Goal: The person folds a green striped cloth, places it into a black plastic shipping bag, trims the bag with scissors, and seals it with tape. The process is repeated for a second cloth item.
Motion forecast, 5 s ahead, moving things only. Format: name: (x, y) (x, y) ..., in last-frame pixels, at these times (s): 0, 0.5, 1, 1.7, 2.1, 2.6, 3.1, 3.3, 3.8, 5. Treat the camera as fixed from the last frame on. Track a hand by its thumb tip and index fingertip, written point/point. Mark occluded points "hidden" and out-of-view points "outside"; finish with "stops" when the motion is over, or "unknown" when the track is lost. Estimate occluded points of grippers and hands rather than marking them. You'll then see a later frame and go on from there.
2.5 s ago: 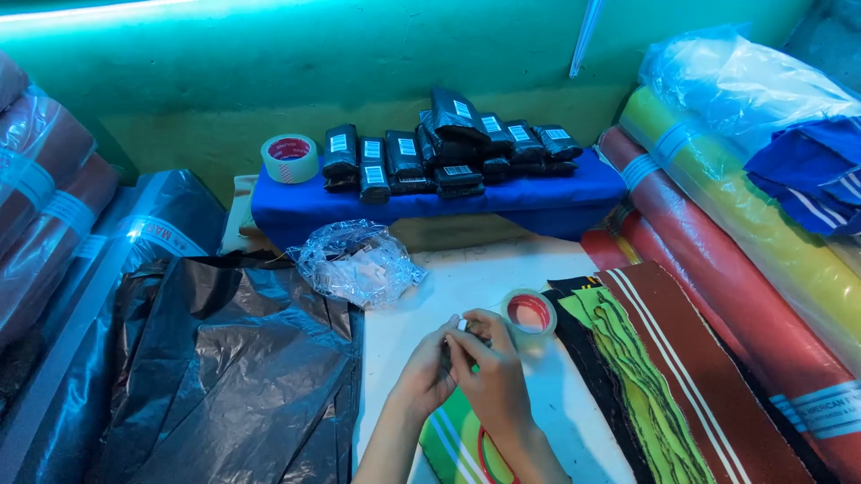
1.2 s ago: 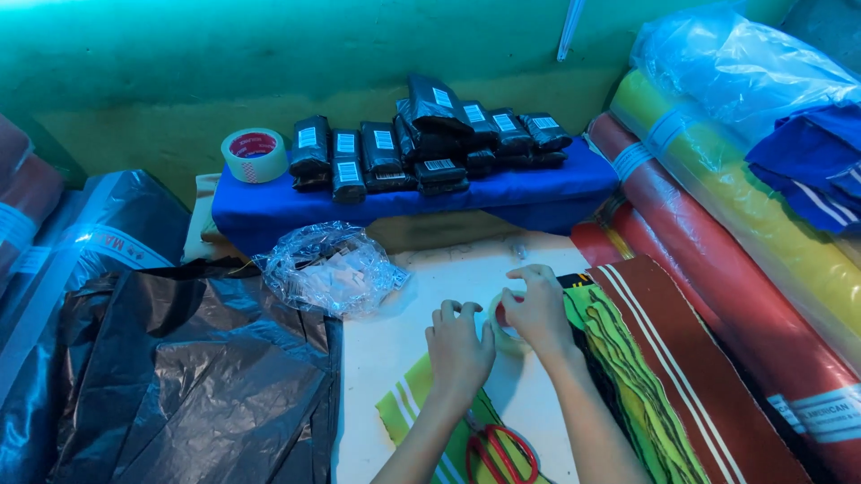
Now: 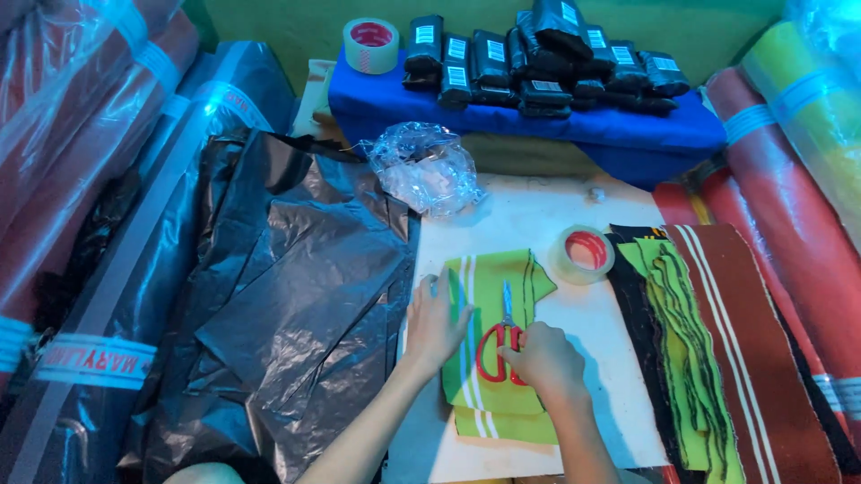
green cloth with white stripes: (495, 343) (476, 355) (459, 363) (466, 326) (443, 335) (441, 349) (441, 358) (444, 360) (451, 348) (451, 371)
red-handled scissors: (507, 339) (546, 350) (513, 356) stops
left hand: (470, 305)/(445, 266) (442, 283)/(428, 281) (416, 355)/(420, 339) (437, 356)/(419, 368) (441, 385)/(402, 329) (422, 392)/(420, 332) (420, 368)/(400, 324) (416, 376)/(400, 316) (441, 393)/(440, 345) (435, 385)/(428, 386)
right hand: (499, 348)/(526, 360) (532, 362)/(557, 362) (476, 307)/(470, 300) (518, 226)/(520, 214) (460, 244)/(469, 239) (475, 352)/(461, 344) (478, 413)/(466, 415) (462, 347)/(464, 330) (461, 315)/(459, 298) (445, 374)/(448, 348)

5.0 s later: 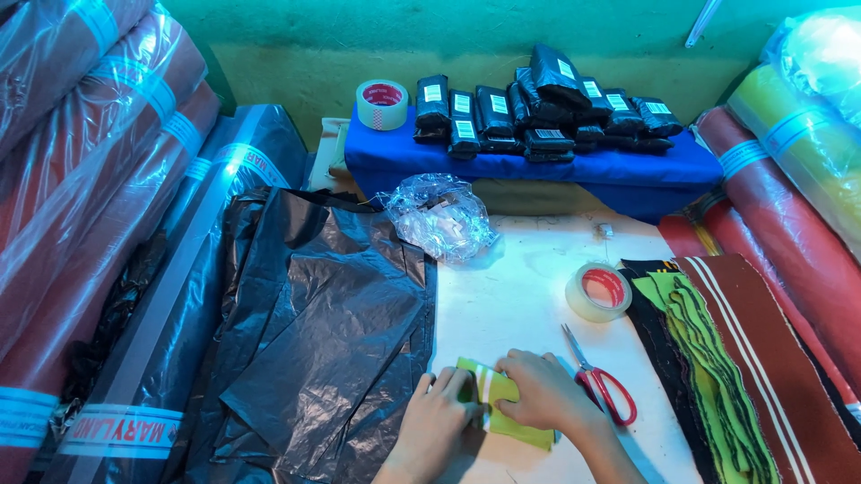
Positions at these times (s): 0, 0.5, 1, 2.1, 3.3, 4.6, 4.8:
green cloth with white stripes: (500, 401) (481, 376) (483, 356) (498, 356) (492, 354) (465, 357) (483, 365)
long black plastic strip: (327, 363) (327, 363) (327, 363) (327, 363) (327, 363) (337, 359) (376, 337)
left hand: (483, 415)/(474, 416) (470, 355)/(483, 344) (464, 363)/(479, 348) (484, 368)/(457, 386) (471, 371)/(476, 355) (385, 326)/(389, 327) (371, 296)/(389, 314)
right hand: (493, 403)/(494, 377) (485, 361)/(486, 333) (489, 362)/(489, 350) (500, 371)/(510, 353) (501, 349)/(518, 353) (471, 369)/(471, 357) (472, 362)/(473, 354)

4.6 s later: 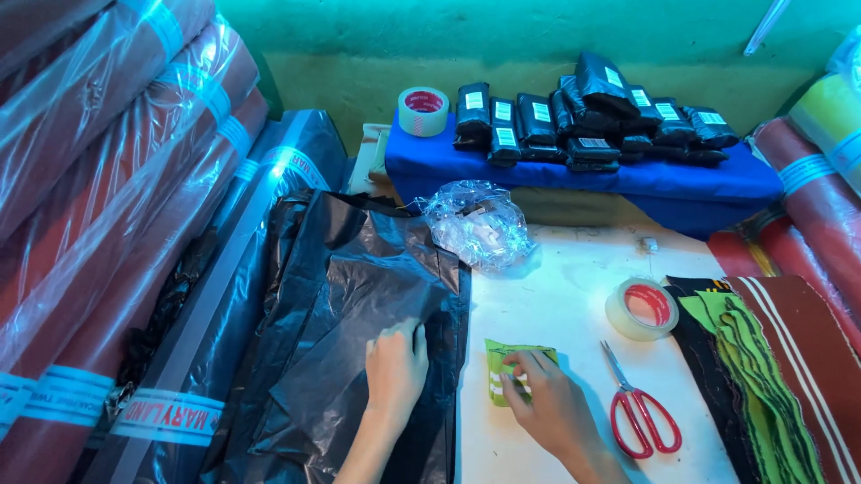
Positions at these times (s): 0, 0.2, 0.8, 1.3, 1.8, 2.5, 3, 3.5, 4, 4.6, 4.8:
green cloth with white stripes: (514, 368) (535, 379) (535, 379) (535, 379) (535, 379) (535, 379) (535, 379) (537, 371) (534, 379) (561, 360) (560, 358)
long black plastic strip: (370, 360) (411, 342) (464, 393) (489, 368) (493, 379) (455, 358) (469, 378) (457, 387) stops
black plastic sheet: hidden hidden hidden hidden hidden (408, 341) (386, 351) (386, 351) (386, 351) (394, 355) (396, 354)
left hand: (417, 331)/(421, 331) (407, 300)/(424, 319) (431, 330)/(435, 339) (462, 339)/(447, 321) (527, 383)/(504, 373) (360, 314)/(374, 312) (349, 297)/(317, 279) (505, 407)/(487, 355) (505, 408)/(481, 369) (341, 319)/(305, 291) (341, 311)/(332, 311)
right hand: (503, 380)/(503, 368) (505, 373)/(506, 365) (516, 350)/(513, 364) (517, 347)/(539, 367) (510, 352)/(517, 368) (553, 332)/(560, 359) (568, 330)/(540, 345) (537, 367)/(547, 338) (524, 372)/(549, 359) (543, 356)/(566, 337) (544, 357)/(566, 339)

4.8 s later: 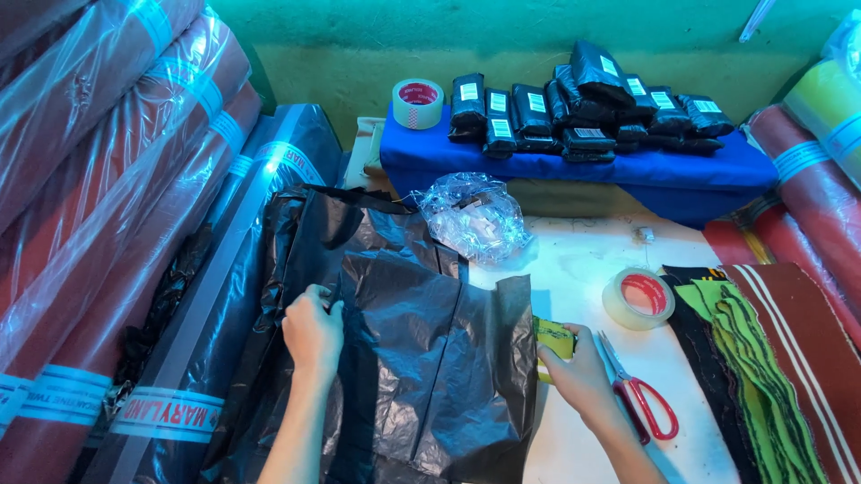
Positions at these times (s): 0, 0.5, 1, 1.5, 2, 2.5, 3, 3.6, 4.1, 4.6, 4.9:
green cloth with white stripes: (553, 346) (551, 338) (556, 342) (564, 349) (578, 361) (578, 361) (578, 361) hidden hidden hidden hidden
long black plastic strip: (451, 374) (425, 353) (468, 358) (463, 357) (441, 367) (556, 316) (536, 310) (526, 350) (522, 390) (530, 373) (550, 367)
left hand: (337, 305)/(328, 305) (289, 259)/(290, 255) (497, 338)/(496, 330) (497, 390)/(503, 372) (506, 391)/(504, 364) (465, 392)/(463, 364) (388, 336)/(397, 329) (351, 296)/(362, 289) (486, 356)/(472, 347) (484, 336)/(485, 348) (528, 368)/(499, 388)
right hand: (541, 347)/(562, 328) (537, 343)/(559, 324) (565, 344)/(578, 326) (612, 313)/(596, 303) (548, 348)/(543, 348) (655, 322)/(653, 317) (649, 309)/(638, 292) (555, 333)/(542, 316) (541, 357)/(522, 326) (572, 328)/(564, 326) (629, 296)/(620, 281)

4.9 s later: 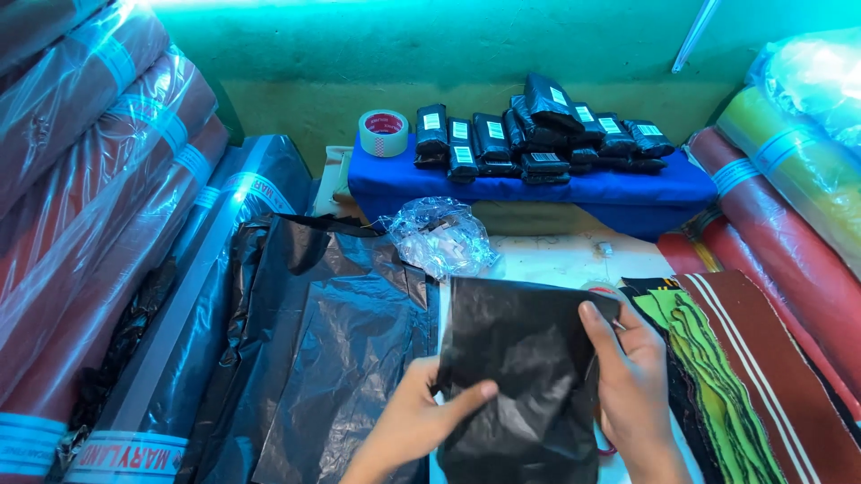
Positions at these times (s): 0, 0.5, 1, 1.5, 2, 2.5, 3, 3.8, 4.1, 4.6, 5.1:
green cloth with white stripes: hidden (530, 357) (534, 359) (536, 339) (523, 362) (537, 347) (561, 313) (503, 373) stops
long black plastic strip: (518, 376) (467, 376) (465, 380) (498, 401) (524, 412) (514, 406) (477, 344) (410, 361) (410, 361) (410, 361) (402, 348)
left hand: (496, 379)/(470, 401) (433, 350)/(408, 339) (424, 354)/(416, 348) (473, 373)/(446, 345) (516, 428)/(484, 368) (513, 483)/(510, 427) (384, 321)/(398, 324) (384, 357)/(395, 332) (509, 416)/(502, 371) (510, 411)/(504, 379) (513, 413)/(509, 378)
right hand: (585, 305)/(578, 291) (517, 370)/(530, 340) (522, 375)/(534, 360) (533, 340)/(538, 337) (523, 365)/(523, 355) (541, 344)/(550, 330) (577, 313)/(564, 301) (507, 367)/(520, 359) (507, 364)/(506, 373) (527, 345)/(522, 325) (513, 343)/(512, 342)

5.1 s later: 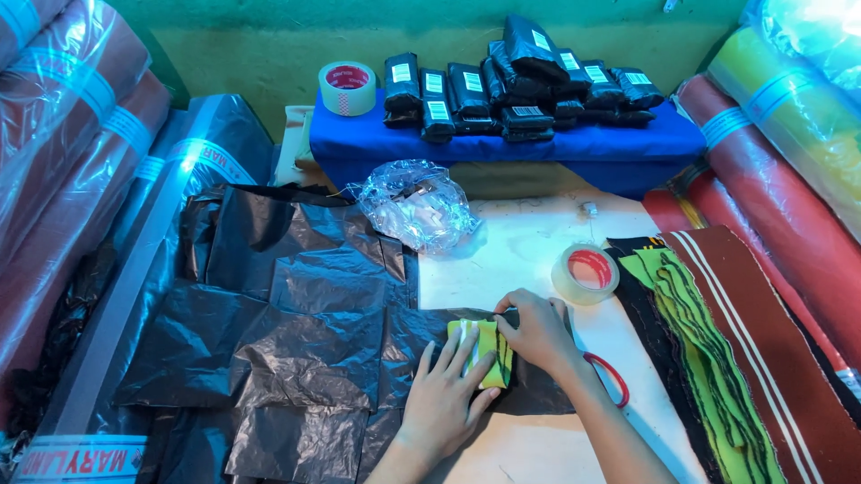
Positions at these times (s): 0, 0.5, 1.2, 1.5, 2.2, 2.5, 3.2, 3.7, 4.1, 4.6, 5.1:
long black plastic strip: (352, 356) (357, 355) (340, 361) (346, 361) (327, 364) (328, 362) (312, 368) (328, 362) (323, 366) (317, 364) (309, 359)
left hand: (499, 388)/(494, 353) (500, 389)/(495, 354) (497, 389)/(494, 357) (497, 389)/(495, 360) (498, 389)/(497, 358) (498, 388)/(495, 356) (496, 389)/(479, 334) (493, 389)/(474, 345) (490, 388)/(468, 341) (491, 391)/(471, 344) (489, 391)/(472, 330)
right hand: (497, 316)/(497, 315) (486, 311)/(484, 313) (491, 325)/(486, 319) (534, 332)/(542, 329) (537, 310)/(554, 339) (503, 320)/(509, 313) (487, 331)/(497, 306) (488, 327)/(485, 319) (482, 326)/(483, 308) (486, 328)/(477, 319) (502, 307)/(500, 291)

